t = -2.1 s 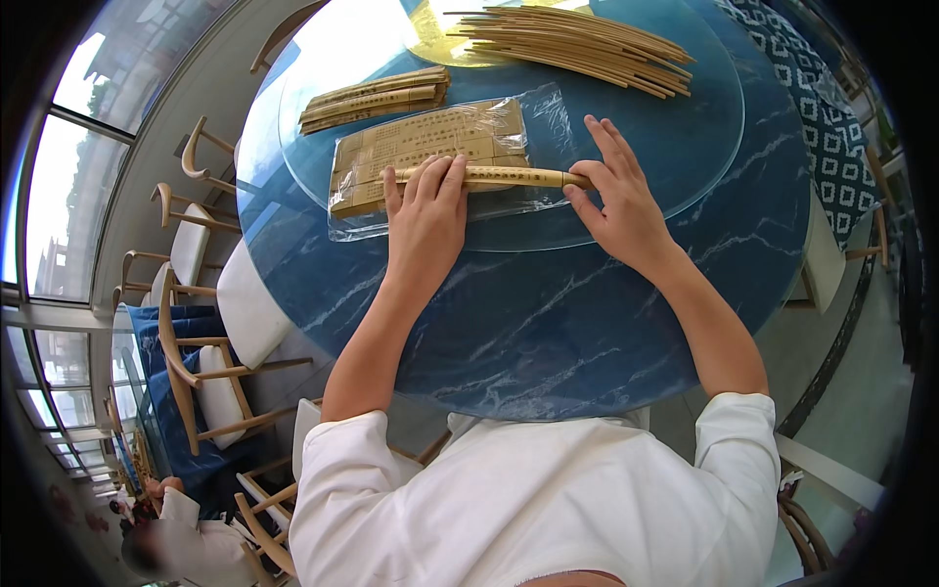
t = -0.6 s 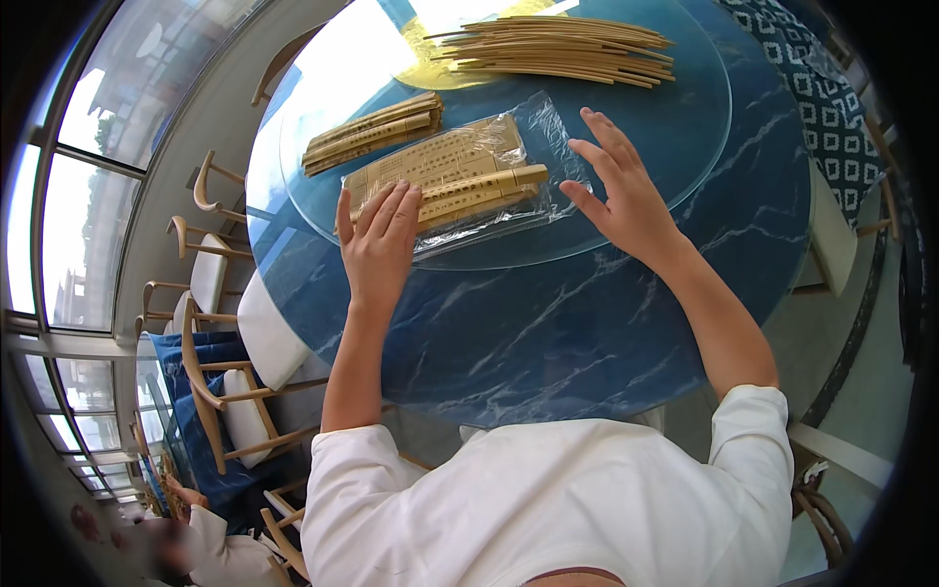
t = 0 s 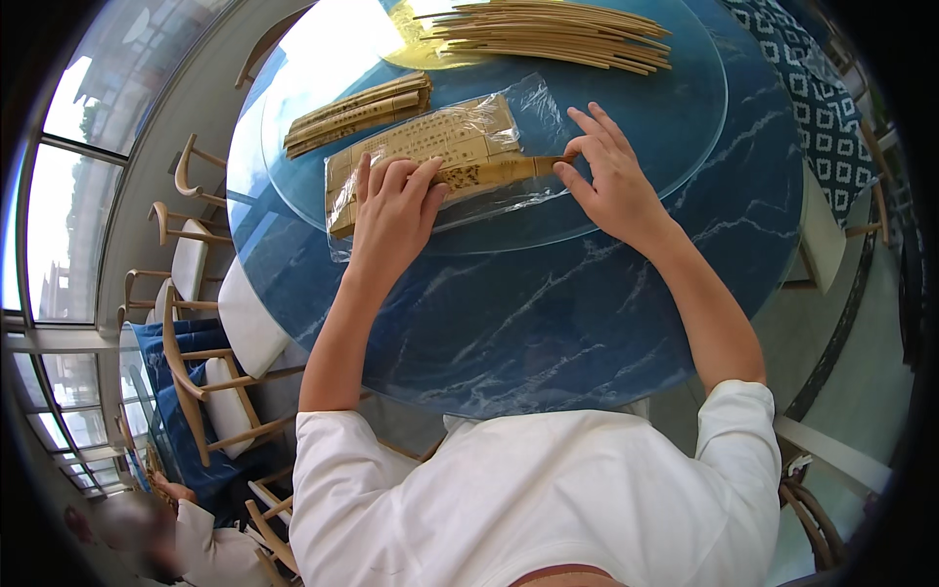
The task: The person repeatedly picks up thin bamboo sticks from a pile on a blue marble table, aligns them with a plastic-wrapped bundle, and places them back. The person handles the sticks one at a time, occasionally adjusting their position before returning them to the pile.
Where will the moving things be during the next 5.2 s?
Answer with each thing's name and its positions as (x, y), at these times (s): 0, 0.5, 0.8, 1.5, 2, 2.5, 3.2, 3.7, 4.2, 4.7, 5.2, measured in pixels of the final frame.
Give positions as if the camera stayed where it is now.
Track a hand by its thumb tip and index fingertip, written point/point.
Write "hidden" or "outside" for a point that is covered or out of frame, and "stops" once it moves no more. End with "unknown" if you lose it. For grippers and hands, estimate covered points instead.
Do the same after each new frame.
chopsticks in printed brown paper sleeve: (458, 176) (469, 176) (469, 176) (469, 176) (475, 176) (441, 165) (362, 111) (362, 113) (364, 113) (363, 113) (358, 119)
left hand: (440, 191)/(432, 157) (434, 198)/(371, 138) (431, 204)/(398, 145) (429, 204)/(425, 171) (447, 198)/(443, 165) (411, 182)/(406, 165) (327, 119)/(337, 101) (326, 131)/(337, 111) (328, 133)/(335, 110) (343, 124)/(343, 95) (504, 197)/(490, 143)
right hand: (556, 169)/(568, 148) (535, 230)/(566, 110) (543, 236)/(567, 108) (546, 204)/(573, 104) (542, 203)/(566, 106) (546, 203)/(568, 107) (542, 198)/(563, 110) (544, 196)/(564, 110) (544, 197)/(562, 110) (543, 196)/(559, 111) (593, 137)/(596, 101)

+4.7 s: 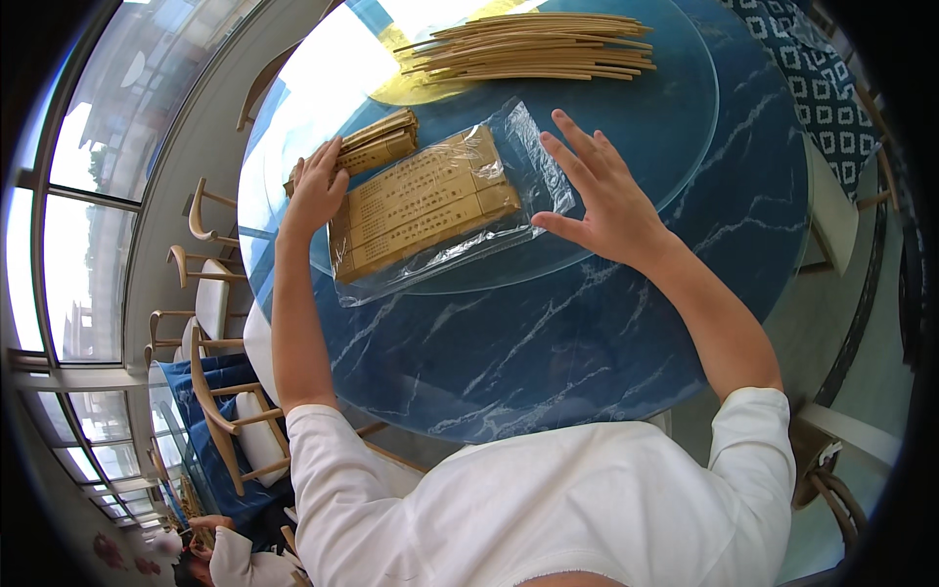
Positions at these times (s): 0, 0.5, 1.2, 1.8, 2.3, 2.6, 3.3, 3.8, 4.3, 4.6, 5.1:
printed brown paper sleeve: hidden hidden hidden hidden hidden hidden (495, 128) (456, 170) (425, 195) stops
left hand: (338, 168)/(335, 138) (496, 230)/(475, 178) (483, 231)/(448, 191) (482, 231)/(448, 190) unknown
right hand: (535, 224)/(540, 136) (578, 157)/(576, 119) (518, 179)/(509, 159) (515, 174)/(508, 165) (512, 170)/(512, 166) (519, 170)/(516, 166) (598, 50)/(594, 31) (561, 76)/(567, 64) (522, 143)/(526, 135) (534, 150)/(531, 143) (595, 81)/(592, 74)

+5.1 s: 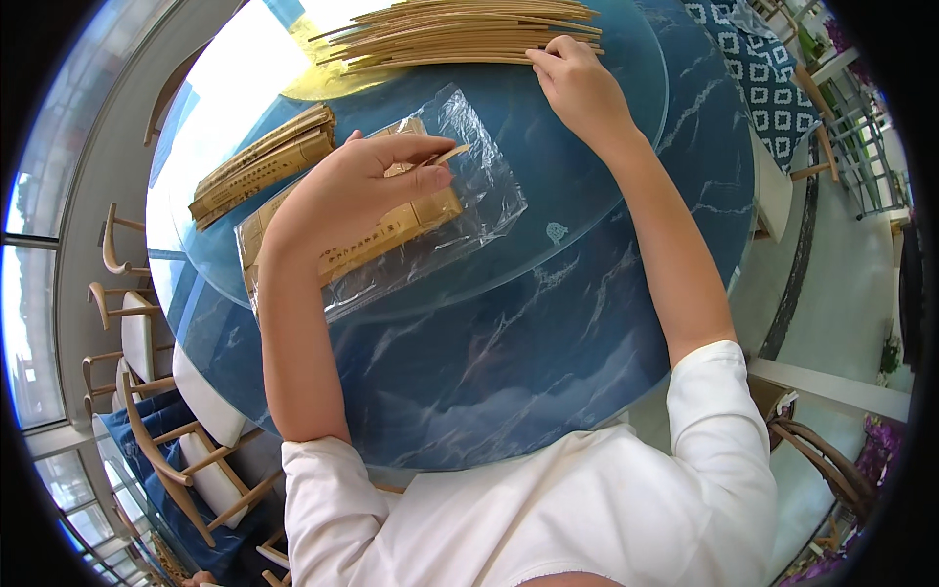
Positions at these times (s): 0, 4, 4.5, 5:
printed brown paper sleeve: (352, 201) (325, 183) (333, 186) (346, 142)
left hand: (443, 171)/(444, 157) (371, 124)/(379, 94) (382, 138)/(380, 96) (391, 140)/(386, 93)

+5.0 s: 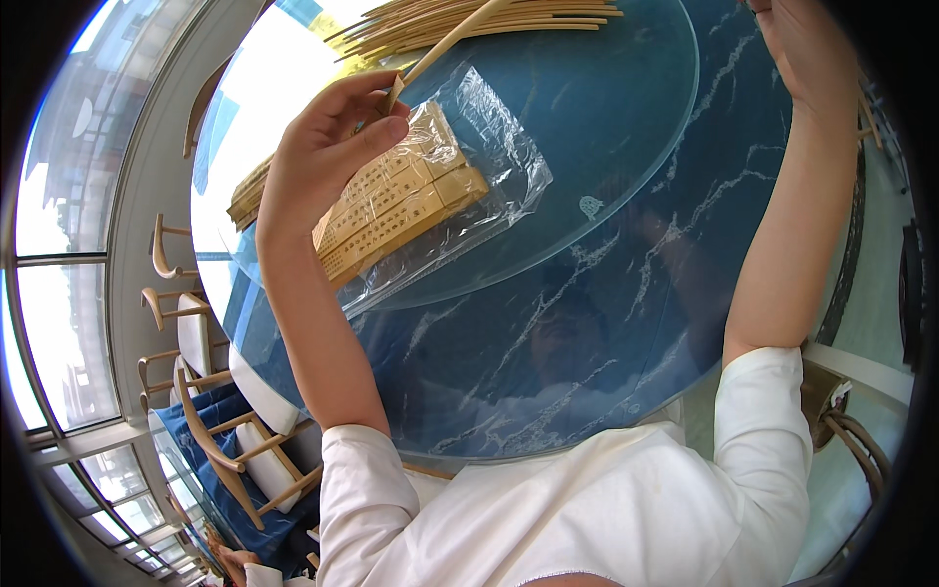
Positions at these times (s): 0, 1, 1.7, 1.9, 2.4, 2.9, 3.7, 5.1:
printed brown paper sleeve: (359, 135) (385, 149) (371, 154) (362, 158) (344, 186) (351, 203) (346, 229) (382, 236)
thin bamboo stick: (487, 10) (550, 34) (543, 36) (535, 43) (537, 48) (514, 125) (494, 140) (428, 210)
left hand: (402, 127)/(394, 82) (448, 134)/(442, 100) (455, 126)/(450, 91) (445, 118)/(446, 85) (461, 119)/(457, 77) (472, 153)/(473, 121) (419, 186)/(416, 181) (477, 202)/(472, 215)

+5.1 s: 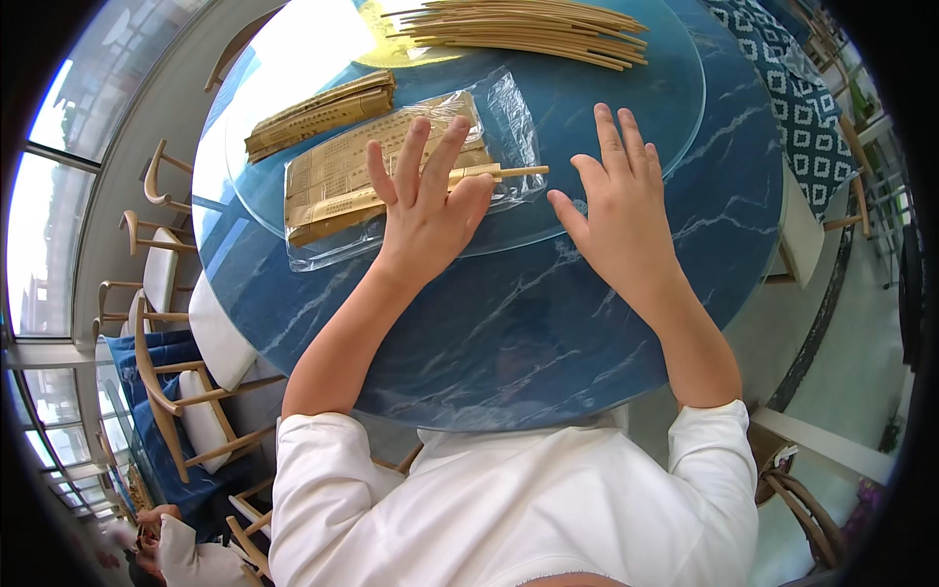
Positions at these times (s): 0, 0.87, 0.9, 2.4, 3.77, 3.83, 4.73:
printed brown paper sleeve: (393, 192) (395, 192) (396, 192) (356, 159) (372, 158) (373, 158) (382, 142)
thin bamboo stick: (440, 181) (416, 187) (417, 188) hidden hidden hidden hidden
thin bamboo stick: hidden hidden hidden (553, 43) (579, 134) (577, 134) (525, 134)
left hand: (484, 186)/(479, 193) (490, 192)/(489, 197) (490, 192)/(489, 197) (448, 126)/(439, 126) (446, 128)/(442, 126) (447, 129)/(443, 126) (463, 122)/(462, 122)
right hand: (557, 193)/(575, 160) (524, 226)/(517, 168) (524, 226)/(517, 168) (665, 68)/(661, 67) (703, 132)/(702, 151) (700, 132)/(700, 152) (635, 143)/(635, 144)

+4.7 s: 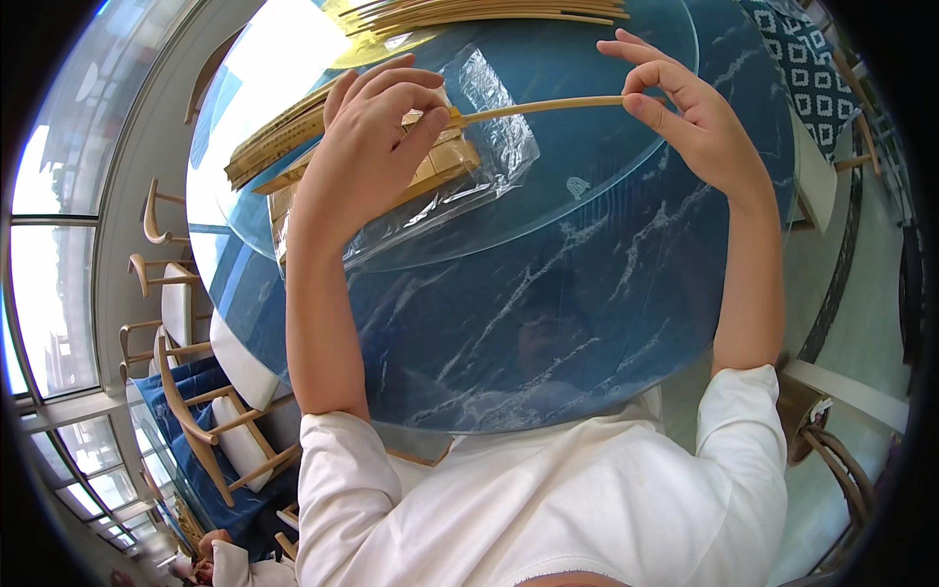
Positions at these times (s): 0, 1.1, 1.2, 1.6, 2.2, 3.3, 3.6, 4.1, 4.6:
printed brown paper sleeve: (352, 150) (395, 160) (392, 155) (382, 150) (405, 162) (401, 159) (400, 159) (400, 165) (430, 173)
thin bamboo stick: (506, 112) (468, 139) (455, 131) (445, 125) (420, 157) hidden hidden hidden hidden
left hand: (434, 112)/(435, 111) (496, 129)/(486, 125) (482, 119)/(474, 118) (475, 113)/(465, 110) (506, 129)/(495, 122) (495, 120)/(485, 117) (494, 118)/(484, 115) (500, 123)/(492, 116) (499, 171)/(474, 140)
right hand: (628, 103)/(629, 104) (549, 140)/(547, 110) (558, 135)/(560, 77) (563, 142)/(562, 73) (546, 169)/(533, 101) (541, 178)/(521, 122) (542, 175)/(517, 123) (534, 173)/(518, 126) (538, 146)/(533, 138)

